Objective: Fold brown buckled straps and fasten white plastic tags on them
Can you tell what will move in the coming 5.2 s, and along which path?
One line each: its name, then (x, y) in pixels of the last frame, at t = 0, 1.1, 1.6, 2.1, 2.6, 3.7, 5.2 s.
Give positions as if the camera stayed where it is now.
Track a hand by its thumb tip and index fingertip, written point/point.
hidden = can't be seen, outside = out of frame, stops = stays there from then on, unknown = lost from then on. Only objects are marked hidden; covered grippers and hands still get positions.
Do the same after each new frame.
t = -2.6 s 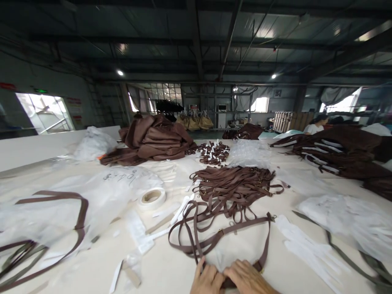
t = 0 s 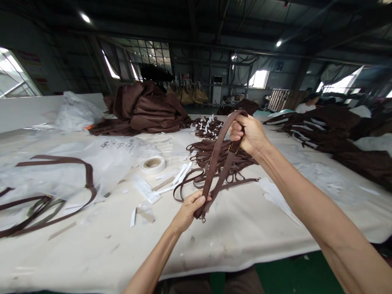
brown buckled strap: (220, 155) (234, 218) (224, 218) (224, 218) (225, 220) (205, 226) (202, 221)
left hand: (206, 198)/(210, 200) (203, 223)/(206, 223) (193, 212)/(198, 211) (201, 233)/(200, 216) (197, 218)/(201, 214) (201, 213)/(203, 216) (199, 225)/(203, 215)
right hand: (230, 116)/(238, 119) (258, 221)/(253, 211) (216, 225)/(215, 225) (216, 221)/(216, 225) (226, 223)/(225, 223) (223, 223)/(217, 225) (208, 225)/(208, 220)

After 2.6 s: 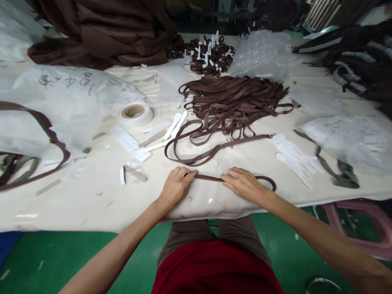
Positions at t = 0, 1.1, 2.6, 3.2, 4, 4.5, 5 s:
brown buckled strap: (224, 180) (201, 185) (198, 180) (174, 171) (213, 160) (209, 158) (205, 156)
white plastic tag: hidden hidden hidden hidden hidden (299, 141) (303, 132)
left hand: (192, 178)/(197, 172) (196, 173)/(199, 175) (195, 183)/(199, 174) (163, 184)/(164, 178) (206, 170)/(206, 167) unknown
right hand: (225, 183)/(223, 182) (221, 183)/(214, 183) (204, 184)/(204, 178) (192, 176)/(188, 167) (280, 158)/(279, 154) (302, 151)/(295, 149) (310, 136)/(303, 133)

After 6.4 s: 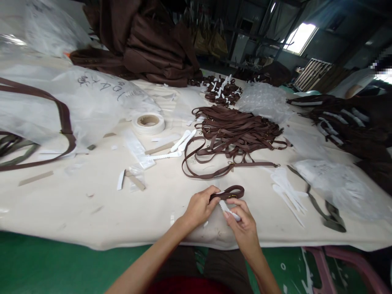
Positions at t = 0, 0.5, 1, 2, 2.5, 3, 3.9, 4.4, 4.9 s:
brown buckled strap: (227, 194) (226, 196) (224, 196) (225, 205) (245, 127) hidden hidden hidden hidden
brown buckled strap: (225, 170) (225, 170) (225, 170) (225, 170) (225, 170) (223, 170) (247, 108) (237, 130) (245, 136)
white plastic tag: (227, 210) (222, 201) (220, 200) (220, 193) (236, 124) hidden hidden hidden hidden
left hand: (218, 199)/(221, 195) (216, 201)/(219, 196) (215, 201)/(219, 197) (217, 207)/(228, 206) (205, 192)/(210, 186) (210, 192)/(215, 191) (252, 89)/(258, 109) (291, 94)/(271, 100) (217, 183)/(220, 187)
right hand: (226, 212)/(226, 221) (225, 203)/(226, 208) (222, 197)/(225, 200) (221, 178)/(223, 183) (248, 115)/(246, 120) (233, 170)/(224, 165) (277, 94)/(264, 84) (273, 66)/(266, 71) (300, 44)/(288, 53)

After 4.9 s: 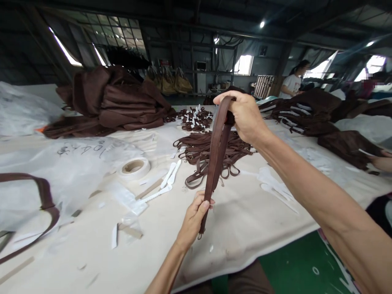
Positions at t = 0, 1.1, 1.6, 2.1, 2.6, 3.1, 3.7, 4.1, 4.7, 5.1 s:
brown buckled strap: (216, 155) (226, 217) (226, 215) (223, 211) (228, 219) (231, 223) (203, 226) (200, 229) (204, 222) (209, 218)
left hand: (208, 202)/(213, 205) (202, 219)/(202, 222) (199, 228)/(202, 220) (195, 220)/(201, 219) (195, 217)/(202, 215) (196, 218)/(202, 217) (199, 216)/(201, 216) (202, 221)/(201, 217) (204, 231)/(203, 213) (203, 224)/(203, 227)
right hand: (220, 96)/(216, 101) (262, 233)/(258, 225) (259, 220)/(261, 223) (248, 218)/(240, 199) (250, 219)/(237, 213) (239, 227)/(239, 232) (219, 223)/(213, 224) (215, 222)/(212, 223) (211, 223)/(210, 220) (214, 214)/(216, 214)

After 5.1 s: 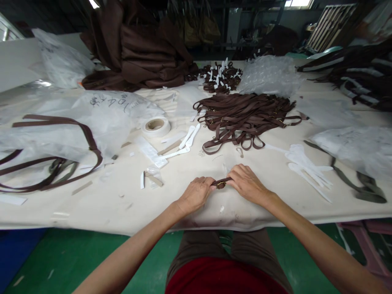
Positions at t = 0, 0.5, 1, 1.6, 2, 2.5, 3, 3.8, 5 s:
brown buckled strap: (221, 183) (236, 185) (248, 180) (232, 175) (231, 175) (228, 163) (243, 174) (239, 180) (240, 181)
white plastic tag: hidden hidden hidden (302, 167) (301, 169) (294, 184) (242, 189) (236, 192) (236, 188)
left hand: (215, 187)/(214, 189) (236, 187)/(237, 197) (243, 189)/(240, 191) (216, 180)/(230, 173) (221, 179)/(226, 172) (222, 170)/(221, 169) (238, 183)/(235, 186) (232, 186)/(231, 186) (228, 190)/(232, 185)
right hand: (227, 180)/(229, 181) (238, 159)/(237, 170) (250, 157)/(247, 171) (310, 177)/(303, 177) (308, 175)/(304, 176) (293, 180)/(296, 182) (241, 180)/(242, 183) (239, 197)/(240, 205) (237, 181)/(238, 184)

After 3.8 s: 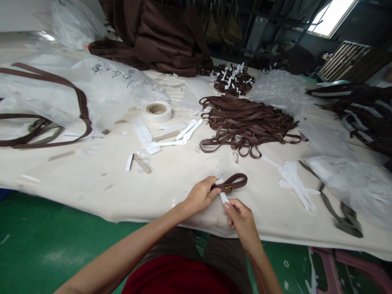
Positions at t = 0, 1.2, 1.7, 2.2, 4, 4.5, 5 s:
brown buckled strap: (229, 185) (229, 186) (218, 191) (228, 191) hidden hidden hidden
white plastic tag: (223, 196) (224, 192) (220, 185) (221, 181) hidden hidden hidden
right hand: (225, 202)/(224, 210) (227, 185)/(226, 188) (219, 175)/(220, 179) (222, 170)/(221, 173) (273, 139)/(272, 134) (270, 136)/(270, 134) (247, 117)/(243, 112)

